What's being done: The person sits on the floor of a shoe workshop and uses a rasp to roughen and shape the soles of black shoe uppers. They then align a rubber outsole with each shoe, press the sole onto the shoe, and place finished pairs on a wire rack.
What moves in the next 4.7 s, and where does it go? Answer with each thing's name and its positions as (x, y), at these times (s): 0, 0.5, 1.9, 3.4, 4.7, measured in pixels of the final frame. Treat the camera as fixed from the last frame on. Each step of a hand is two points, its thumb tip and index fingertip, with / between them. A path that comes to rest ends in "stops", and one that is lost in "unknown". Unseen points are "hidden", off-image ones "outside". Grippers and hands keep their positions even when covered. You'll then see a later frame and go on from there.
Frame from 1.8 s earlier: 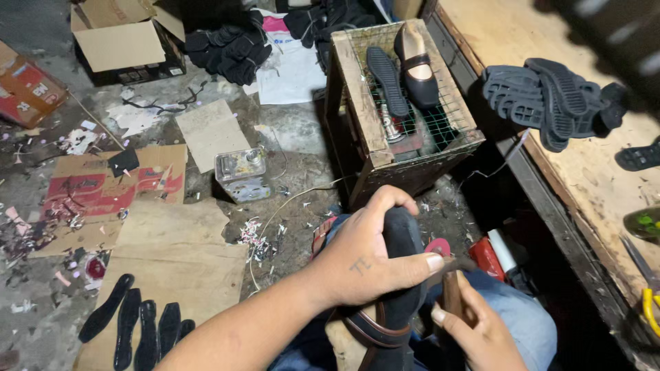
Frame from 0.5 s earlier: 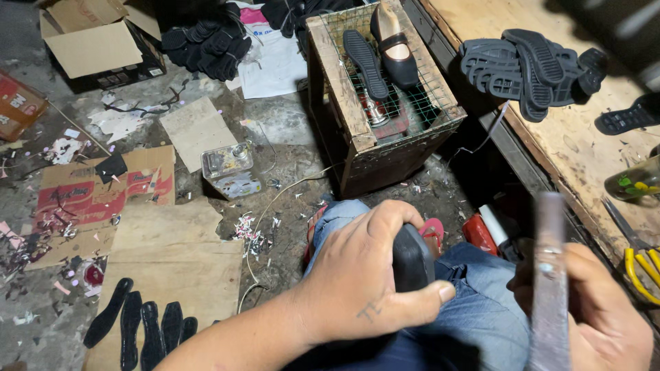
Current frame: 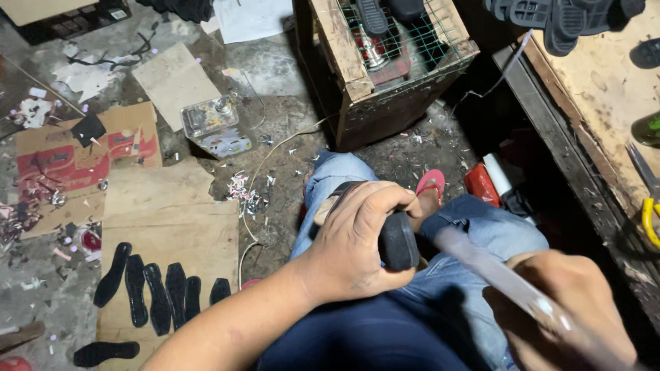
black strapped shoe on wooden last: (376, 225) (417, 242) (405, 252) (433, 253) (407, 246)
cobbler's hammer with wooden handle: (536, 304) (498, 299) (494, 312) (506, 318) (480, 308)
left hand: (409, 259)/(408, 199) (413, 281)/(423, 216) (382, 203)/(370, 193) (431, 210)/(400, 190) (391, 194)/(369, 190)
right hand: (486, 297)/(511, 253) (454, 308)/(485, 250) (464, 300)/(464, 273) (484, 308)/(485, 268) (470, 298)/(466, 266)

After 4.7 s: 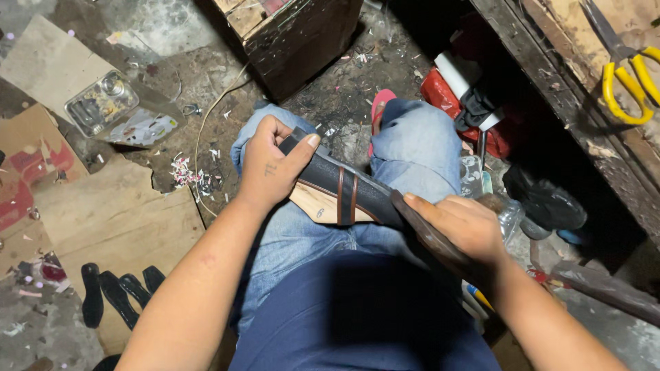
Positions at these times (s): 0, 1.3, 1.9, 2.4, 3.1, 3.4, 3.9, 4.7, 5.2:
cobbler's hammer with wooden handle: (433, 237) (415, 208) (476, 234) (402, 180) (475, 255) (456, 235) (466, 240) (413, 185) (442, 227)
left hand: (315, 140)/(291, 142) (320, 141)/(294, 140) (316, 136)/(298, 137) (317, 134)/(296, 135) (315, 130)/(296, 128) (315, 128)/(297, 126) stops
right hand: (424, 228)/(410, 198) (398, 206)/(380, 172) (443, 231)/(453, 218) (376, 180)/(387, 179) (441, 248)/(459, 256) (416, 224)/(443, 232) (425, 232)/(444, 236) (386, 187)/(398, 181) (422, 241)/(436, 220)

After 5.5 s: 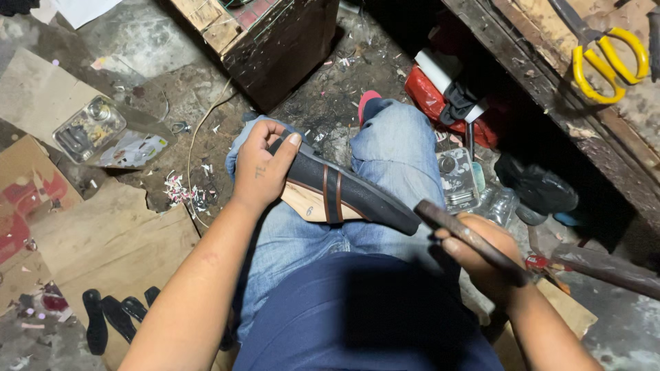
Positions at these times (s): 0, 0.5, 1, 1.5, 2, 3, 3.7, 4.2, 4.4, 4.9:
black strapped shoe on wooden last: (338, 190) (333, 190) (327, 186) (315, 181) (324, 192) (322, 188) (311, 188) (342, 211) (346, 221) (350, 229)
cobbler's hammer with wooden handle: (470, 240) (402, 207) (404, 191) (357, 171) (394, 169) (341, 155) (427, 193) (438, 249) (433, 250) (436, 263)
left hand: (296, 140)/(289, 138) (302, 146)/(290, 134) (288, 134)/(292, 124) (280, 136)/(289, 127) (276, 139)/(294, 131) (277, 140)/(286, 132) (326, 193)/(313, 125) (360, 228)/(357, 162) (371, 232)/(365, 172) (375, 238)/(368, 177)
right hand: (448, 245)/(446, 238) (371, 207)/(388, 207) (365, 191)/(388, 194) (326, 173)/(357, 171) (353, 178)/(355, 155) (308, 162)/(298, 135) (387, 193)/(385, 152) (393, 228)/(398, 197) (383, 230)/(391, 192) (394, 236)/(405, 204)

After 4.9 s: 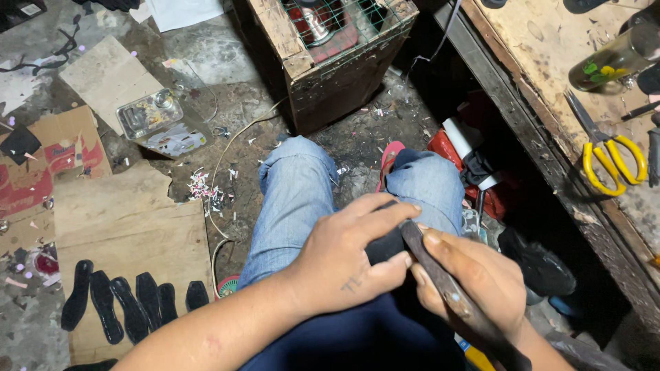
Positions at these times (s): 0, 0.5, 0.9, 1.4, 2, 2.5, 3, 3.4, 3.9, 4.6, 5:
black strapped shoe on wooden last: (387, 247) (392, 242) (391, 238) (387, 246) (387, 247) (384, 245) (397, 246) (406, 263) (383, 239) (347, 228) (375, 232)
cobbler's hammer with wooden handle: (456, 294) (469, 302) (483, 286) (444, 294) (442, 290) (434, 283) (466, 260) (456, 249) (468, 246) (412, 270) (471, 252)
left hand: (407, 260)/(411, 208) (410, 260)/(415, 196) (410, 260)/(408, 194) (407, 256)/(410, 208) (403, 256)/(408, 208) (400, 254)/(405, 206) (410, 274)/(396, 194) (425, 289)/(419, 215) (390, 253)/(387, 186) (332, 175)/(347, 170) (395, 260)/(381, 182)
right hand: (420, 264)/(438, 237) (430, 276)/(444, 246) (433, 266)/(442, 225) (415, 266)/(430, 242) (413, 260)/(427, 235) (409, 252)/(419, 226) (424, 249)/(440, 212) (418, 227)/(427, 200) (433, 240)/(440, 202) (376, 254)/(393, 234) (425, 245)/(435, 210)

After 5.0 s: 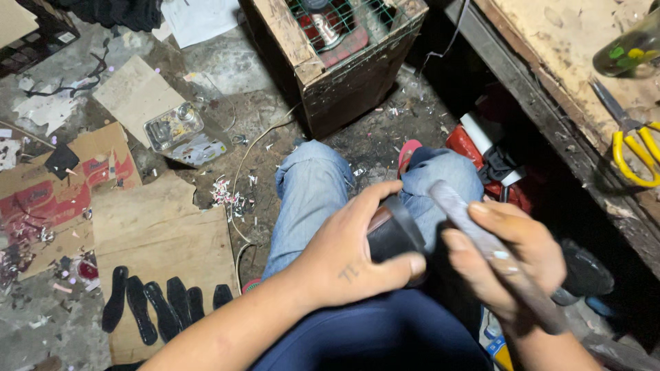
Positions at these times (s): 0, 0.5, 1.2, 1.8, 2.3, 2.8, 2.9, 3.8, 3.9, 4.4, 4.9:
black strapped shoe on wooden last: (394, 237) (356, 227) (374, 229) (363, 226) (350, 214) (384, 225) (403, 228) (412, 216) (411, 212) (438, 217) (297, 204)
cobbler's hammer with wooden handle: (495, 255) (465, 292) (418, 290) (449, 246) (451, 264) hidden hidden hidden hidden (467, 310) (457, 266)
left hand: (415, 265)/(397, 186) (363, 253)/(377, 192) (377, 251)/(389, 202) (330, 156)/(340, 149) (281, 141)/(303, 134) (309, 155)/(332, 152) (318, 158)/(335, 157) (337, 160)/(351, 151) (332, 157)/(348, 147) (384, 296)/(424, 235) (271, 201)/(300, 179)
right hand: (446, 249)/(456, 212) (437, 281)/(455, 249) (399, 266)/(421, 268) (445, 236)/(454, 210) (444, 270)/(458, 243) (432, 279)/(451, 226) (462, 275)/(445, 231) (451, 248)/(418, 245) (462, 237)/(427, 247) (535, 145)/(479, 187) (458, 304)/(477, 277)

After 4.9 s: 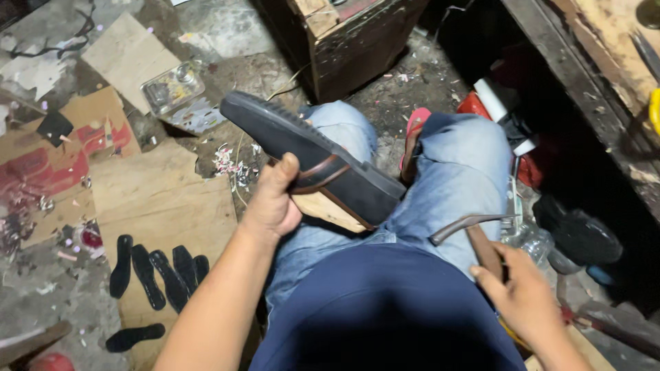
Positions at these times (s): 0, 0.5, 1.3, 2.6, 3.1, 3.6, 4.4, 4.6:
black strapped shoe on wooden last: (315, 165) (291, 150) (300, 146) (309, 149) (302, 150) (305, 148) stops
cobbler's hammer with wooden handle: (476, 232) (435, 178) (406, 191) (373, 146) (404, 179) (385, 168) (365, 142) (386, 152)
left hand: (289, 159)/(316, 139) (258, 89)/(261, 101) (281, 81)/(280, 99) (289, 90)/(269, 93) (270, 90)/(271, 99) (286, 84)/(274, 95) (285, 94)/(262, 94) (281, 98)/(261, 99)
right hand: (474, 270)/(494, 244) (437, 217)/(444, 200) (375, 194)/(391, 184) (352, 159)/(357, 150) (388, 191)/(393, 181) (358, 175)/(377, 176) (346, 155)/(362, 157) (372, 133)/(368, 140)

